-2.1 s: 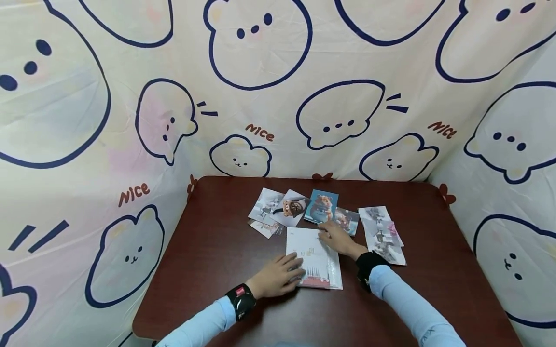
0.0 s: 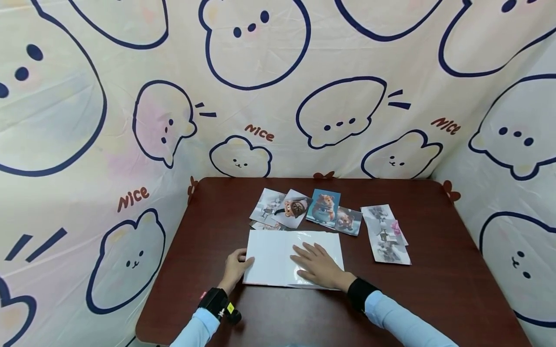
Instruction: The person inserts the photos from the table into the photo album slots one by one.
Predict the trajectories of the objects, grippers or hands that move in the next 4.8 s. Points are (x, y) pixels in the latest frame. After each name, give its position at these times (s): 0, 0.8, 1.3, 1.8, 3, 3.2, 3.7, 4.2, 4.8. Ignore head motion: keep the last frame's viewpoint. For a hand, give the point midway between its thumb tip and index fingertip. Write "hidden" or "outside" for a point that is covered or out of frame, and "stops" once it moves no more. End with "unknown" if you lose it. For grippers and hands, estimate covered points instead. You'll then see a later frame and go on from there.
blue photo of an orange character: (323, 206) (323, 206) (323, 206) (323, 206) (330, 197) (326, 193) (309, 201) (309, 204) (308, 213)
left hand: (260, 253) (261, 251) (306, 244) (312, 245) stops
right hand: (303, 265) (333, 217) (345, 209) (341, 209) (351, 202) (348, 198) (327, 207) (325, 210) (325, 215)

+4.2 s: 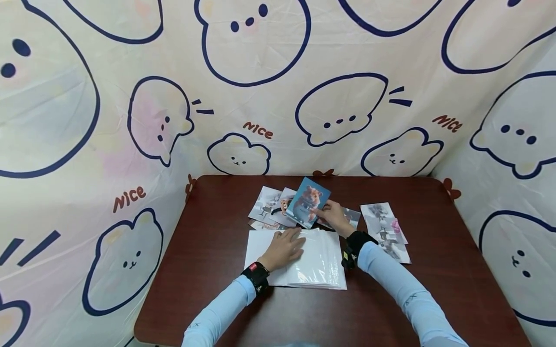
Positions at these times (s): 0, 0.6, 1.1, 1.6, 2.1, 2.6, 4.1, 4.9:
blue photo of an orange character: (308, 202) (307, 212) (304, 212) (306, 211) (304, 218) (303, 215) (304, 251) (298, 250)
left hand: (313, 244) (314, 244) (314, 242) (310, 231) (309, 235) (322, 276) (323, 274) (308, 246)
right hand: (324, 208) (324, 214) (322, 211) (323, 209) (322, 208) (322, 202) (319, 231) (311, 217)

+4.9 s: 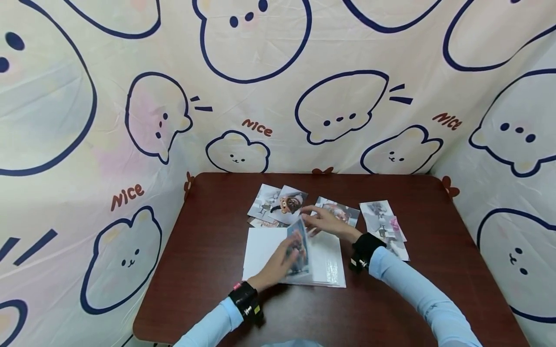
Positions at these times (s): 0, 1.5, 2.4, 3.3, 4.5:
lavender photo of a character with a round basket: (289, 203) (288, 204) (290, 202) (288, 198) (293, 215)
left hand: (307, 244) (296, 249) (308, 258) (299, 214) (290, 224)
right hand: (311, 215) (303, 198) (311, 190) (315, 206) (315, 213)

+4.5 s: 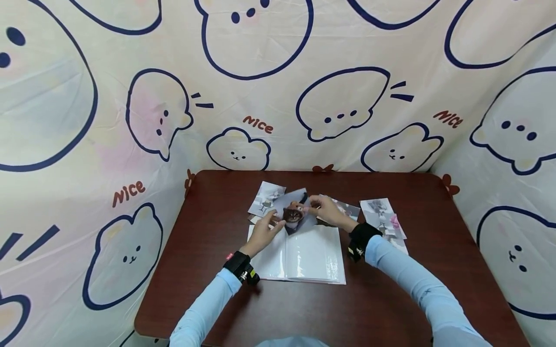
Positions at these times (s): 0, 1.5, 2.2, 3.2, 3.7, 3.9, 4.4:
lavender photo of a character with a round basket: (295, 212) (304, 203) (310, 208) (305, 216) (306, 227) (306, 233) (305, 245)
left hand: (291, 221) (318, 241) (319, 241) (318, 269) stops
right hand: (316, 210) (326, 209) (331, 212) (320, 200) (321, 210) (320, 215) (320, 227)

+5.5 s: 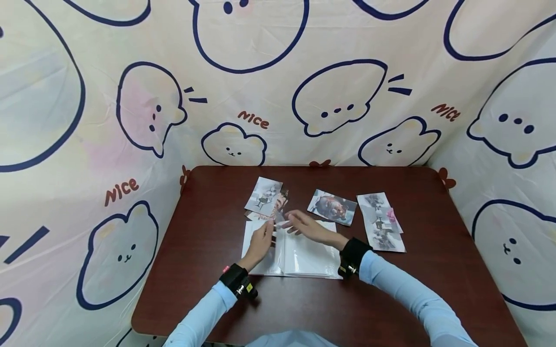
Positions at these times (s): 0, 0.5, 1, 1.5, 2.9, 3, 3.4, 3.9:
pale gray photo of a gray figure: (264, 196) (264, 196) (264, 196) (264, 196) (264, 195) (265, 194) (269, 193) (278, 206)
left hand: (284, 225) (265, 224) (262, 229) (260, 225) (259, 205) (259, 203) (265, 196) (278, 205)
right hand: (297, 216) (280, 238) (282, 251) (291, 247) (297, 248) (296, 248) (296, 249) (300, 222)

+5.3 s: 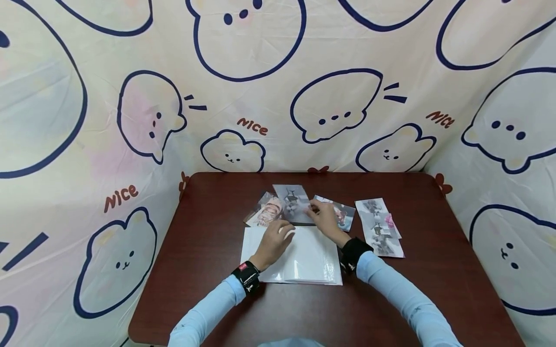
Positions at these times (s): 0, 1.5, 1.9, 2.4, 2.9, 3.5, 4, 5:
pale gray photo of a gray figure: (294, 203) (303, 198) (304, 201) (305, 206) (304, 208) (302, 214) (302, 215) (301, 240)
left hand: (303, 230) (316, 243) (316, 243) (316, 243) (316, 242) (316, 244) (316, 272) (316, 271)
right hand: (314, 208) (321, 210) (324, 214) (327, 215) (325, 216) (321, 214) (317, 197) (314, 222)

